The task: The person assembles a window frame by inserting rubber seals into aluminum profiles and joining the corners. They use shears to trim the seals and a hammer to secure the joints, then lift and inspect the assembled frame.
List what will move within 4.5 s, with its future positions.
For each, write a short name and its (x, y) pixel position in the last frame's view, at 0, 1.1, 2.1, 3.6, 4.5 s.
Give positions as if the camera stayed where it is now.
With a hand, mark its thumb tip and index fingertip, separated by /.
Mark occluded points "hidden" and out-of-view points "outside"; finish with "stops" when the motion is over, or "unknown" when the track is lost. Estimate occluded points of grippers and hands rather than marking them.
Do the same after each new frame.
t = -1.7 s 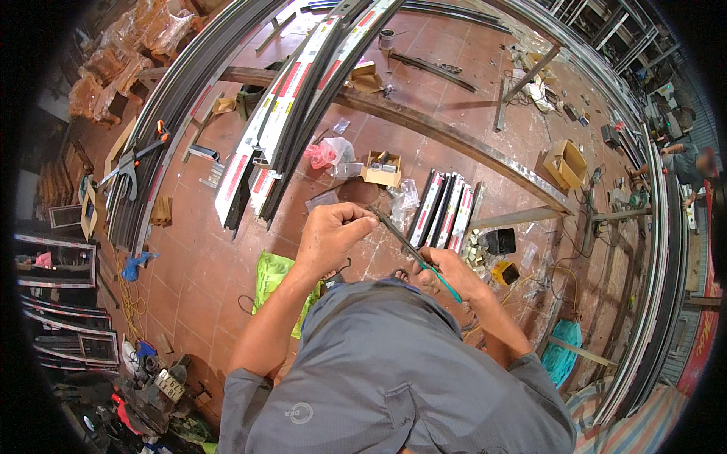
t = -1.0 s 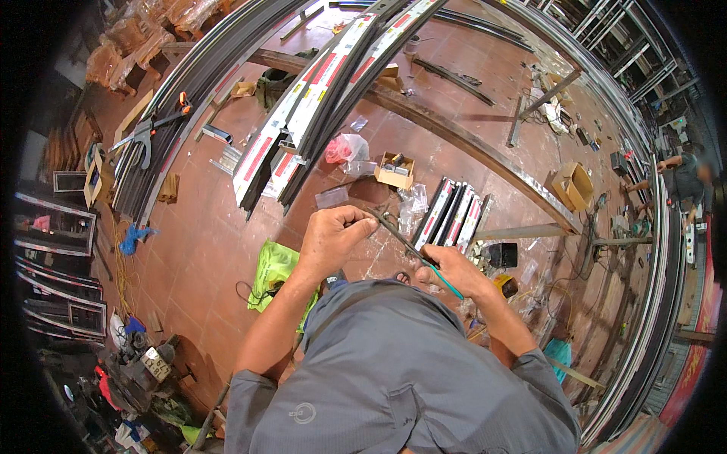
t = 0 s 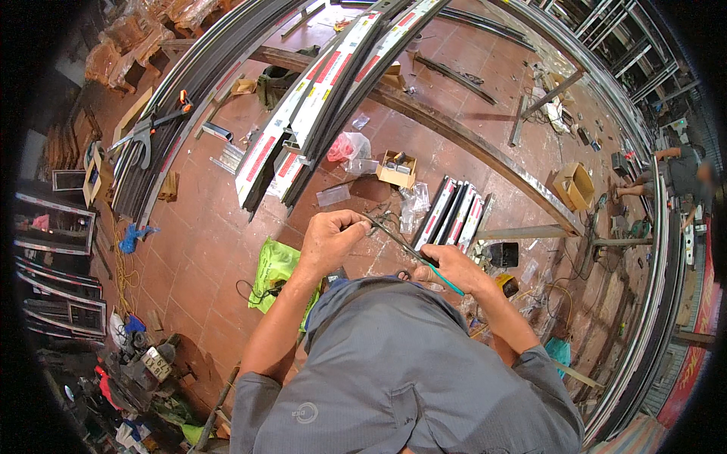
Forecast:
green-handled scissors: (416, 252) (348, 148) (317, 97) stops
short mitred aluminum profile with white film: (435, 211) (435, 211) (435, 211) (438, 234) (290, 247)
thin black rubber seal strip: (367, 220) (311, 251) (308, 254) (333, 279) (200, 299)
left hand: (364, 226)/(364, 229) (314, 250)/(318, 253) (321, 271)/(322, 275) (340, 300)/(334, 296) (181, 301)/(219, 269)
right hand: (413, 276)/(432, 268) (346, 169)/(376, 163) (422, 209)/(427, 208) (429, 274)/(440, 271) (437, 212)/(403, 171)

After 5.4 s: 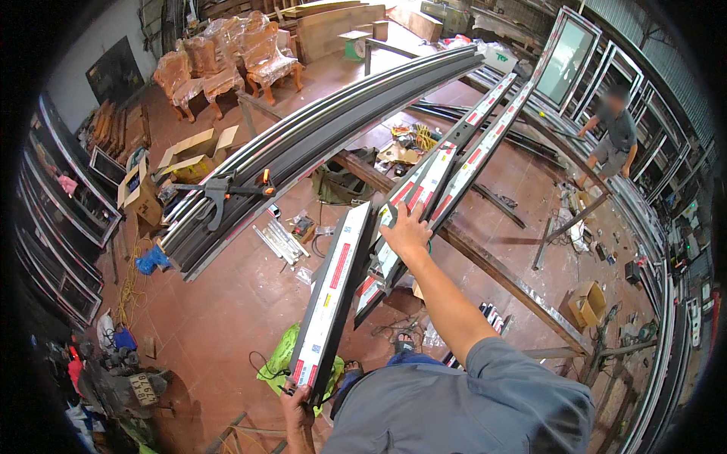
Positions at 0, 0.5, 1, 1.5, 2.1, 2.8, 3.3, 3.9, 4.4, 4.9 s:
green-handled scissors: (398, 211) (398, 211) (448, 181) stops
short mitred aluminum profile with white film: (334, 293) (387, 245) (393, 231) stops
short mitred aluminum profile with white film: (426, 187) (448, 175) stops
thin black rubber seal strip: (282, 386) (346, 344) (353, 337) (294, 344) (350, 359) (380, 347) (373, 352) (382, 338) stops
left hand: (305, 387)/(300, 373) (368, 335)/(361, 331) (354, 332)/(351, 333) (293, 348)/(308, 343) (357, 363)/(354, 360) (379, 352)/(378, 350) (367, 353)/(366, 352) (380, 344)/(379, 344) (380, 345)/(377, 342) (380, 344)/(379, 348)
right hand: (385, 228)/(406, 202) (427, 188)/(443, 173) (446, 203)/(453, 191) (446, 200)/(451, 189) (417, 297)/(418, 298) (387, 338)/(386, 346) (381, 347)/(386, 348) (388, 327)/(389, 335) stops

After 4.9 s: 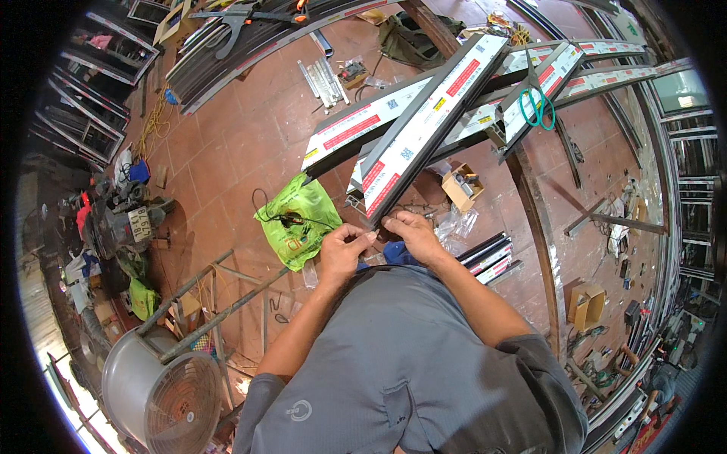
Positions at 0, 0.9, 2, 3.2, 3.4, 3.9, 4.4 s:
short mitred aluminum profile with white film: (440, 106) (441, 106) (440, 106) (432, 113) (402, 120) (364, 108) (241, 94)
thin black rubber seal strip: (377, 229) (373, 228) (370, 229) (376, 248) (371, 268) (363, 264) (314, 244)
left hand: (371, 235)/(368, 239) (366, 236)/(366, 233) (366, 238)/(365, 241) (328, 176)/(336, 185) (369, 160)/(359, 170) (364, 172)/(349, 142) (261, 210)/(213, 154)
right hand: (386, 219)/(384, 228) (389, 208)/(388, 219) (388, 211)/(383, 223) (381, 238)/(376, 233) (369, 255)/(366, 254) (364, 251)/(376, 251) (318, 235)/(323, 232)

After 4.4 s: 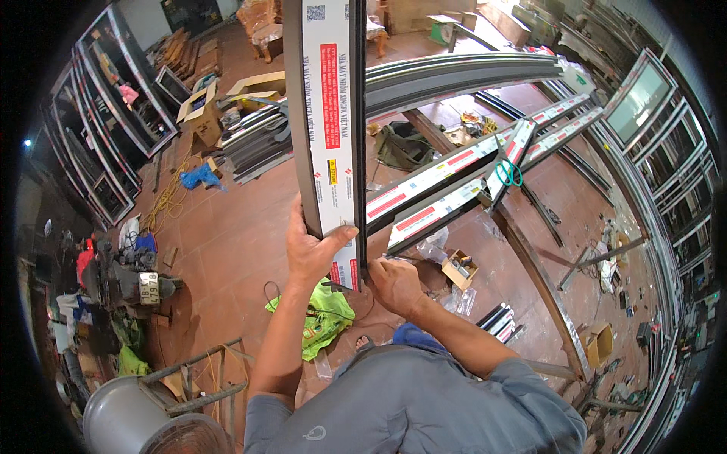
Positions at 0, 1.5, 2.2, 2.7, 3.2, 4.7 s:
short mitred aluminum profile with white film: (333, 159) (302, 216) (311, 215) (309, 223) (301, 221) (308, 250)
thin black rubber seal strip: (368, 284) (341, 217) (350, 205) (347, 203) (337, 224) (340, 213)
left hand: (356, 228)/(318, 190) (318, 301)/(294, 263) (317, 296)/(298, 261) (315, 301)/(297, 266) (314, 300)/(291, 267) (308, 322)/(292, 285)
right hand: (370, 277)/(377, 272) (332, 217)/(344, 213) (331, 207)/(341, 215) (336, 213)/(344, 204) (329, 247)/(338, 241) (347, 190)/(360, 187)

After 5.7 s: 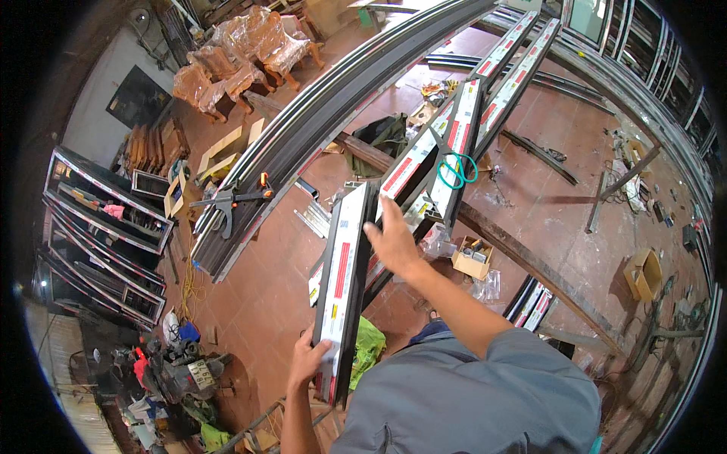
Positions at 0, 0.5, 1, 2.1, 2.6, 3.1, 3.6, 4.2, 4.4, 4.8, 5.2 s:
short mitred aluminum profile with white film: (341, 293) (354, 259) (354, 261) (356, 258) (357, 251) (355, 249) (354, 249) (362, 236) stops
thin black rubber seal strip: (358, 295) (358, 295) (358, 379) (354, 392) (351, 391) (352, 386) (352, 386) (350, 391) (350, 383) (382, 283) (389, 276)
left hand: (331, 340)/(327, 321) (320, 312)/(309, 303) (351, 375)/(360, 373) (351, 383)/(352, 381) (347, 386)/(348, 382) (345, 383)/(348, 383) (346, 381)/(347, 382) (349, 383)/(351, 383) (350, 380)/(352, 380) (357, 378)/(358, 378) (359, 376)/(360, 376)
right hand: (369, 225)/(385, 195) (375, 256)/(381, 231) (341, 271)/(339, 250) (338, 277)/(337, 260) (336, 276)/(336, 258) (334, 277)/(335, 259) (334, 277)/(335, 259) (344, 235)/(345, 233) (389, 151)/(388, 150) (396, 154)/(402, 154) (403, 154)/(403, 153)

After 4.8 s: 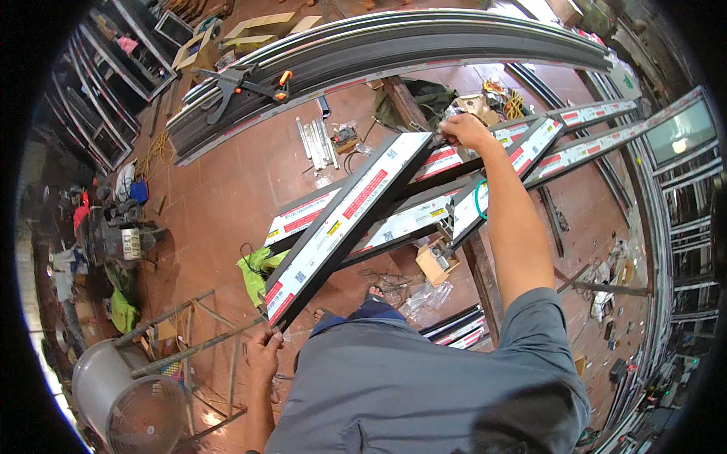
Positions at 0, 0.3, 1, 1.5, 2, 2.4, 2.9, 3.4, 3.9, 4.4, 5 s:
green-handled scissors: (483, 193) (483, 193) (483, 193) (499, 180) (521, 189) (396, 351) (345, 371) (345, 368) (351, 367) (372, 377) (404, 374)
thin black rubber seal strip: (346, 243) (352, 241) (352, 240) (316, 323) (318, 325) (320, 327) (318, 328) (316, 330) (318, 330) (289, 332) (284, 313)
left hand: (278, 335)/(279, 334) (280, 334)/(281, 334) (279, 332)/(280, 332) (317, 328)/(318, 330) (316, 332)/(317, 326) (323, 332)/(324, 326) (326, 332)/(329, 328) (326, 331)/(327, 323) (327, 331)/(328, 327) (326, 321)/(333, 325) (327, 312)/(330, 314)
right hand: (441, 134)/(446, 137) (448, 139)/(448, 137) (448, 143)/(448, 139) (494, 182)/(508, 171) (514, 202)/(533, 183) (382, 355)/(390, 331) (329, 382)/(339, 374) (328, 376)/(341, 366) (333, 375)/(345, 367) (355, 385)/(369, 375) (392, 382)/(405, 378)

